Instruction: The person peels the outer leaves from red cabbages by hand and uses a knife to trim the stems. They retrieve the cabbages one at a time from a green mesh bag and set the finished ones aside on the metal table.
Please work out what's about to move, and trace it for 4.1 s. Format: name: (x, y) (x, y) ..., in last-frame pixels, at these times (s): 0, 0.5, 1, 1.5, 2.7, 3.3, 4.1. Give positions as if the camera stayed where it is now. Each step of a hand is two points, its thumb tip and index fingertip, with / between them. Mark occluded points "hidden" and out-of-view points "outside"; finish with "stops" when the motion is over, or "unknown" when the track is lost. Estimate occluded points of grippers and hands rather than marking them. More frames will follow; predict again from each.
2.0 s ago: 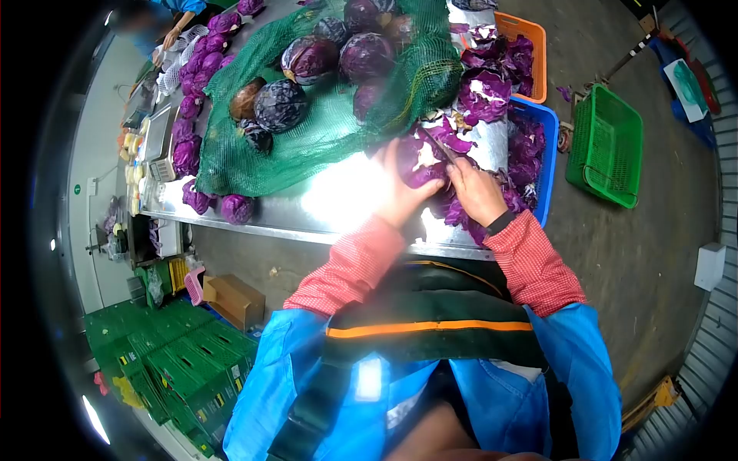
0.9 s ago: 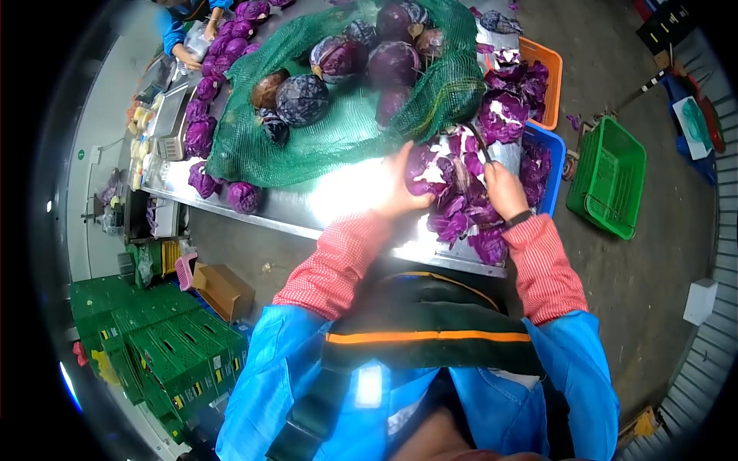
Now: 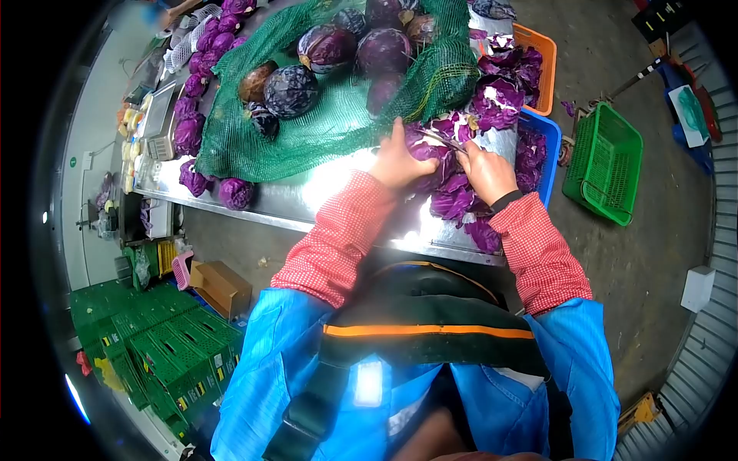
red cabbage head: (429, 159) (426, 160) (435, 184) (449, 182) (444, 204) (443, 209) (426, 203)
curved knife with wooden handle: (446, 142) (450, 145) (455, 173) (486, 140) (492, 161) (457, 142) (483, 182)
left hand: (434, 166)/(391, 121) (428, 167)/(398, 118) (433, 190)/(424, 141) (449, 202)/(442, 144) (442, 233)/(436, 163) (437, 238)/(430, 173) (426, 206)/(388, 160)
right hand: (460, 155)/(473, 155) (461, 160)/(472, 156) (474, 182)/(481, 176) (491, 158)/(494, 158) (498, 178)/(502, 179) (460, 155)/(463, 146) (478, 202)/(489, 192)

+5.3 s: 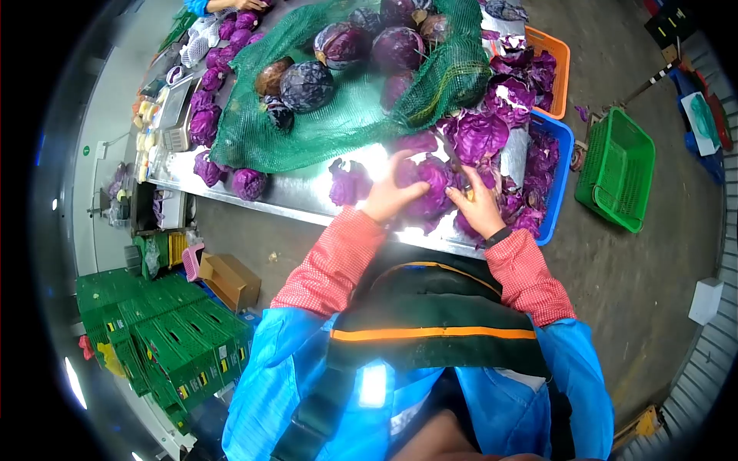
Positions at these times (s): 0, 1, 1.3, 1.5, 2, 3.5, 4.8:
red cabbage head: (428, 187) (452, 171) (454, 164) (455, 158) (444, 177) (425, 175) (446, 185)
curved knife with wooden handle: (458, 169) (476, 171) (476, 164) (479, 155) (485, 133) (470, 139) (474, 167)
left hand: (427, 189)/(411, 151) (460, 185)/(433, 135) (466, 169)/(429, 128) (472, 171)/(438, 129) (445, 196)/(429, 144) (437, 198)/(411, 148) (431, 182)/(416, 161)
right hand: (449, 193)/(459, 172) (485, 181)/(491, 179) (486, 176)/(493, 178) (488, 161)/(494, 163) (465, 154)/(493, 137) (465, 165)/(472, 151) (464, 174)/(478, 162)

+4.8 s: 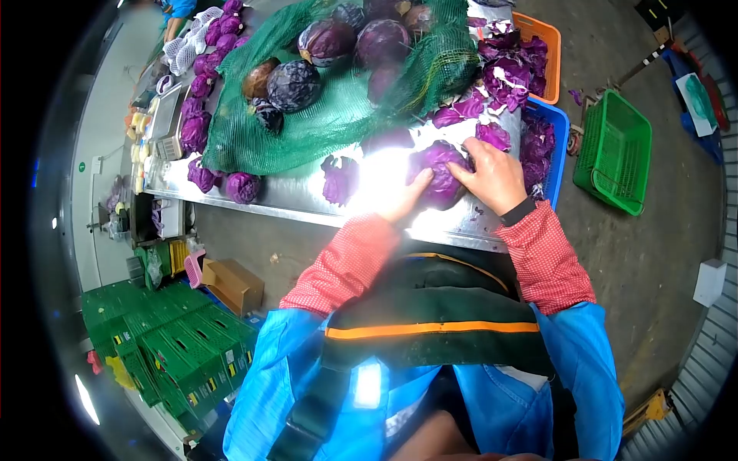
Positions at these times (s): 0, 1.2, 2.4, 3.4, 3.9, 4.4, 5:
red cabbage head: (438, 175) (432, 158) (411, 163) (394, 171) (386, 169) (398, 166) (431, 183)
curved knife with wooden handle: (466, 156) (453, 159) (436, 142) (414, 132) (431, 142) (500, 136) (445, 150)
left hand: (423, 174)/(408, 153) (445, 172)/(413, 134) (421, 188)/(392, 148) (406, 190)/(374, 148) (383, 173)/(369, 147) (357, 154)/(405, 146) (427, 200)/(409, 164)
right hand: (455, 163)/(469, 150) (469, 176)/(477, 178) (426, 162)/(451, 139) (410, 159)/(435, 144) (437, 154)/(445, 149) (489, 156)/(509, 125) (443, 168)/(452, 160)

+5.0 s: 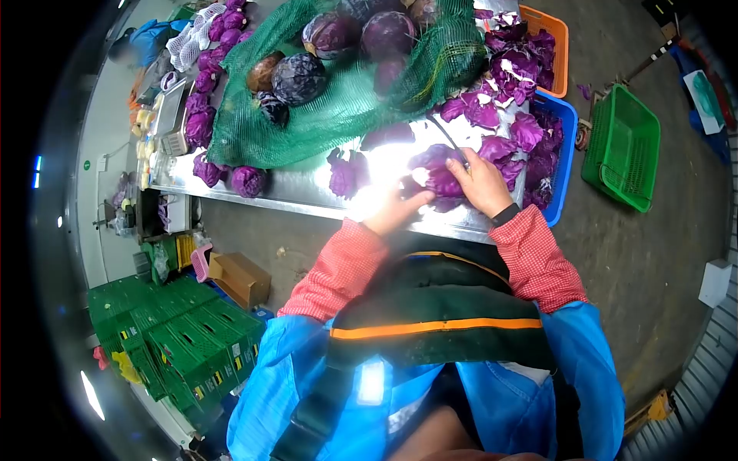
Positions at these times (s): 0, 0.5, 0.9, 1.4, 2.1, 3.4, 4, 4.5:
red cabbage head: (438, 176) (475, 173) (491, 168) (501, 166) (464, 169) (427, 165) (397, 157) (362, 156)
curved knife with wooden handle: (452, 143) (491, 154) (504, 170) (514, 143) (491, 149) (445, 162) (440, 162) (469, 135)
left hand: (434, 194)/(416, 157) (479, 192)/(475, 151) (503, 181)/(485, 140) (504, 180)/(493, 139) (486, 194)/(461, 144) (434, 181)/(421, 136) (377, 151)/(398, 133) (323, 154)/(368, 132)
right hand: (451, 161)/(460, 153) (498, 169)/(501, 166) (514, 186)/(522, 193) (520, 157)/(528, 161) (472, 175)/(503, 137) (443, 168)/(457, 162) (420, 169)/(449, 142) (442, 151)/(451, 151)

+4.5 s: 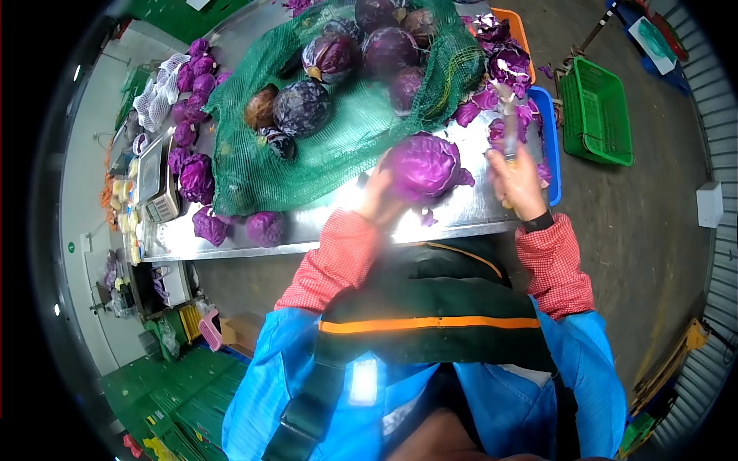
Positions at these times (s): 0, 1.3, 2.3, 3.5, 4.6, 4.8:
red cabbage head: (422, 167) (426, 184) (441, 164) (420, 179) (430, 173) (450, 182)
curved knife with wooden handle: (510, 130) (474, 174) (462, 163) (447, 153) (525, 128) (514, 129)
left hand: (389, 169)/(414, 144) (437, 202)/(417, 146) (456, 172)/(424, 142) (425, 201)/(399, 159) (417, 172)/(409, 149) (434, 182)/(438, 157)
right hand: (492, 149)/(494, 148) (470, 173)/(478, 166) (474, 175)/(481, 177) (435, 179)/(452, 154) (511, 146)/(527, 131) (462, 182)/(468, 149)

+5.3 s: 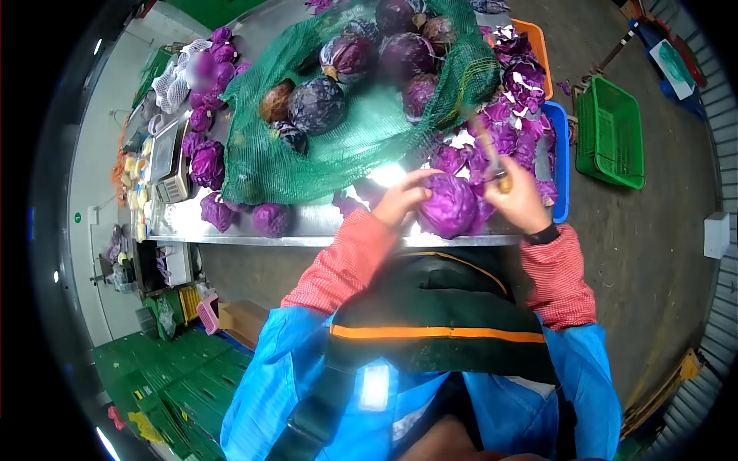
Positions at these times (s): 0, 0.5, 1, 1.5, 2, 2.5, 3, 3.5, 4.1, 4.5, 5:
red cabbage head: (447, 205) (423, 182) (415, 176) (424, 163) (408, 172) (427, 188) (436, 178) (437, 176) (414, 179) (410, 178) (423, 171)
curved knife with wooden handle: (487, 144) (566, 133) (558, 140) (459, 130) (432, 130) (451, 186) (453, 177) (448, 149) (482, 144) (507, 144) (475, 140)
left hand: (428, 194)/(442, 174) (408, 163)/(433, 160) (400, 154)/(424, 154) (373, 145)/(428, 147) (390, 185)/(393, 157) (438, 211)/(411, 163) (449, 188)/(420, 159) (445, 191)/(429, 161) (403, 184)/(393, 156) (381, 168)/(411, 154) (382, 150)/(421, 139)
right hand: (485, 187)/(486, 173) (535, 162)/(536, 156) (531, 170)/(532, 168) (448, 187)/(465, 128) (436, 155)/(433, 149) (457, 195)/(461, 191) (467, 190)/(475, 191) (454, 166)/(470, 160) (473, 165)/(491, 149) (487, 165)/(498, 157) (458, 178)/(465, 155)

